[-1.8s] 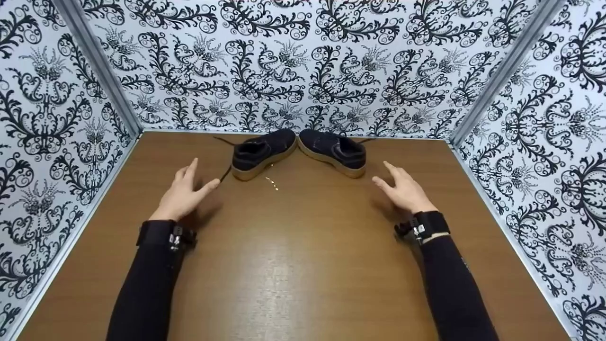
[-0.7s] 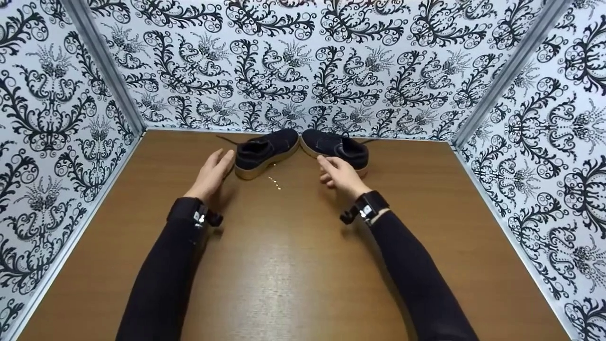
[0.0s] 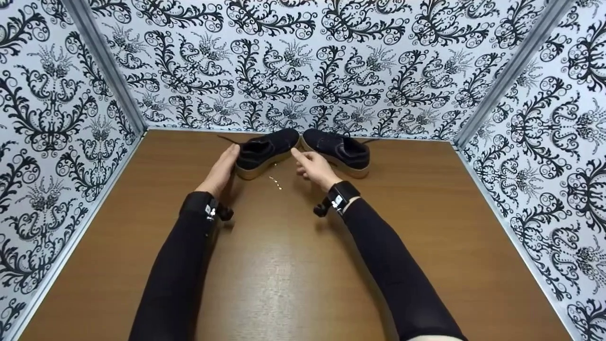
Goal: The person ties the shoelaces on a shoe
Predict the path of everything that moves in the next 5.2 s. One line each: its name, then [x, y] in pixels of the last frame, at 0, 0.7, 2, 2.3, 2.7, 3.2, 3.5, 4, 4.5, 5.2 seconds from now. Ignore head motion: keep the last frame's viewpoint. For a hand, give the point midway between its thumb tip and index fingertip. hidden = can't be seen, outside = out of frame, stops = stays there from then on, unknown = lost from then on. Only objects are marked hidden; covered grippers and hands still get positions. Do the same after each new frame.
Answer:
black sneaker with tan sole: [265, 153] [265, 156] [270, 167] [274, 178] [282, 194] [294, 211] [297, 216] [303, 225] stops
black shoelace: [256, 142] [258, 146] [263, 157] [267, 167] [274, 184] [285, 200] [289, 206] [295, 212] stops
left hand: [237, 148] [243, 154] [261, 167] [266, 179] [272, 196] [284, 214] [286, 219] [294, 230] [296, 228] [296, 223]
right hand: [296, 157] [287, 155] [285, 173] [287, 185] [297, 205] [306, 220] [310, 227] [322, 236] [324, 234] [322, 225]

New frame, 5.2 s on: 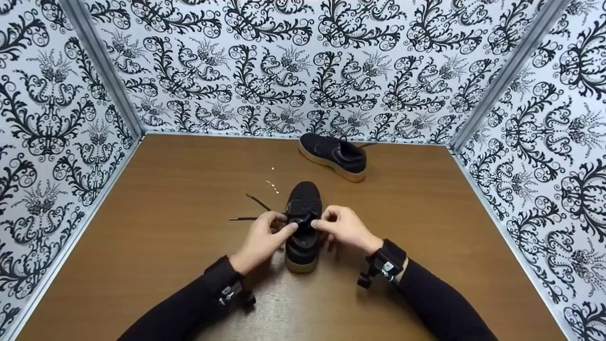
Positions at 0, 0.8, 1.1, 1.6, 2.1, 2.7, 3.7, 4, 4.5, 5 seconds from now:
black shoelace: [295, 214] [303, 212] [308, 210] [307, 206] [306, 205] [304, 205] [304, 206] [304, 206] stops
left hand: [293, 226] [306, 217] [311, 215] [294, 204] [270, 185] [245, 186] [265, 195] [275, 207] [301, 207] [301, 193]
right hand: [319, 228] [312, 214] [314, 213] [337, 196] [365, 177] [366, 184] [346, 189] [334, 194] [324, 199] [329, 195]

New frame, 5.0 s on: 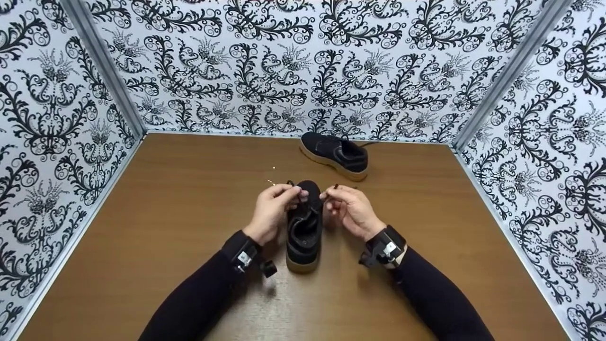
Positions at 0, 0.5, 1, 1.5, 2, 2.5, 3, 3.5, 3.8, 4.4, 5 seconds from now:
black shoelace: [309, 203] [308, 200] [309, 198] [313, 196] [319, 191] [321, 188] [323, 183] [323, 182] [323, 181] [316, 176] [315, 174]
left hand: [302, 192] [294, 175] [299, 167] [307, 172] [317, 175] [319, 175] [326, 173] [331, 177] [329, 177] [322, 169] [320, 169]
right hand: [330, 194] [333, 178] [341, 162] [342, 162] [341, 159] [337, 155] [338, 155] [336, 155] [336, 152] [336, 153] [329, 169]

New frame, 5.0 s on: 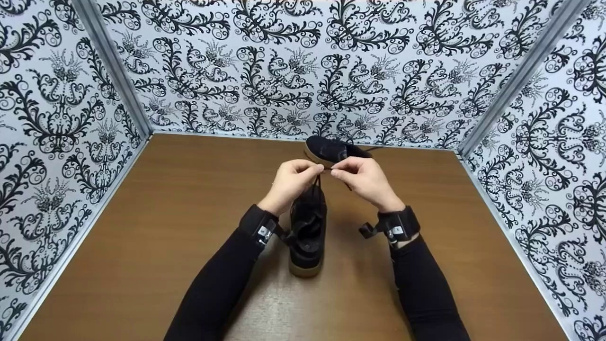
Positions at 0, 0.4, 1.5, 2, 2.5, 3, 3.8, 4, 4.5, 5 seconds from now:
left hand: [324, 173] [325, 173] [322, 173] [319, 173] [317, 174] [316, 178] [315, 176] [316, 177] [316, 174] [304, 173]
right hand: [333, 174] [337, 171] [330, 186] [325, 191] [325, 195] [327, 197] [320, 198] [318, 201] [322, 200] [341, 192]

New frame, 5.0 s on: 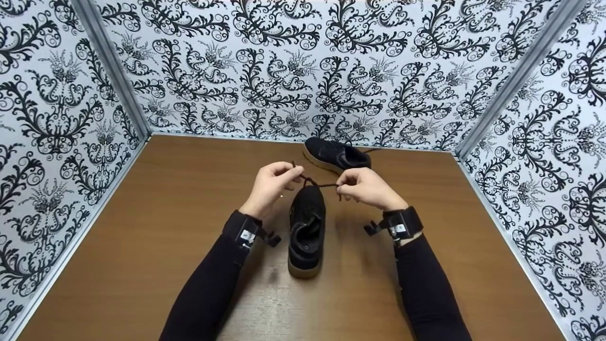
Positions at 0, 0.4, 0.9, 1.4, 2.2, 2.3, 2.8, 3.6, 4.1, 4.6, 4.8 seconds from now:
black shoelace: [312, 186] [309, 199] [309, 210] stops
left hand: [303, 174] [286, 187] [273, 206] [282, 224] [299, 222] [298, 223] [291, 225] [296, 225] [300, 212] [296, 202] [294, 201]
right hand: [340, 193] [357, 199] [376, 212] [344, 212] [329, 217] [333, 218] [342, 221] [338, 217] [333, 199] [332, 193] [334, 194]

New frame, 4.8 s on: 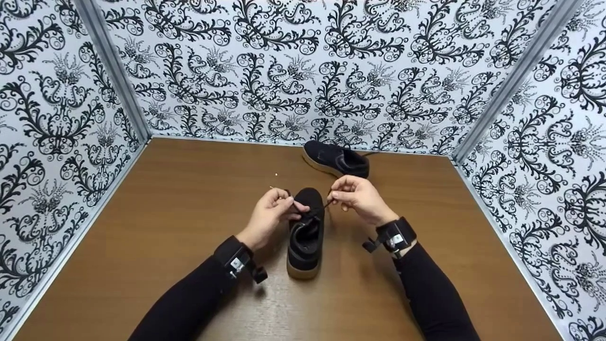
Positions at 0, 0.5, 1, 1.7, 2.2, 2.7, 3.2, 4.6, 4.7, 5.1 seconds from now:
left hand: [293, 202] [293, 203] [290, 204] [280, 194] [284, 201] [309, 202] [318, 206] [319, 207] [314, 203] [301, 184]
right hand: [333, 195] [336, 202] [342, 205] [344, 191] [342, 201] [342, 188] [340, 176] stops

